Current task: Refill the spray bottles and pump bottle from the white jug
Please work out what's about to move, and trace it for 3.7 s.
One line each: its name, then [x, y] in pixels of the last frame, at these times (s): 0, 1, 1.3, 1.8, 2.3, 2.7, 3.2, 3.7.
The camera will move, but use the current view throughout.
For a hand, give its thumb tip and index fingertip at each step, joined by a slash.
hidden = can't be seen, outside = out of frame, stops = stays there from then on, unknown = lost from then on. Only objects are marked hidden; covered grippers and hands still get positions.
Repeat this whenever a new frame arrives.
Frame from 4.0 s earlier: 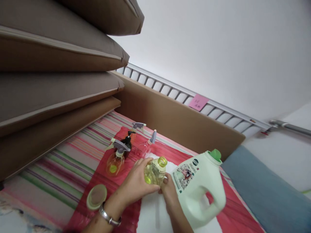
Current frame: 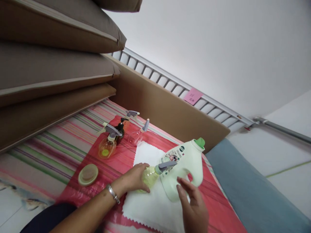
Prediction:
gray and pale green trigger spray head: [166, 166] [159, 168] [159, 171] [165, 174] [164, 174] [164, 171] stops
right hand: [177, 184]/[179, 178] [161, 174]/[149, 158] [163, 176]/[150, 158] [159, 172]/[150, 158] [158, 176]/[148, 159] [168, 160]/[163, 159] [156, 173]/[154, 161] [156, 174]/[154, 164]

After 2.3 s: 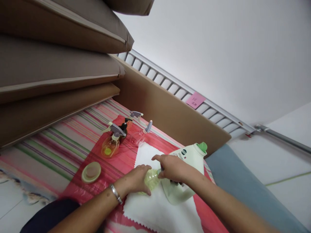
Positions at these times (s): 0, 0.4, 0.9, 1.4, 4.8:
yellow ribbed spray bottle: [151, 180] [151, 180] [147, 181] [147, 182] [204, 163]
gray and pale green trigger spray head: [168, 176] [168, 173] [167, 173] [167, 174] [214, 156]
right hand: [161, 178]/[151, 160] [171, 162]/[166, 161] [159, 175]/[157, 162] [158, 175]/[156, 165] unknown

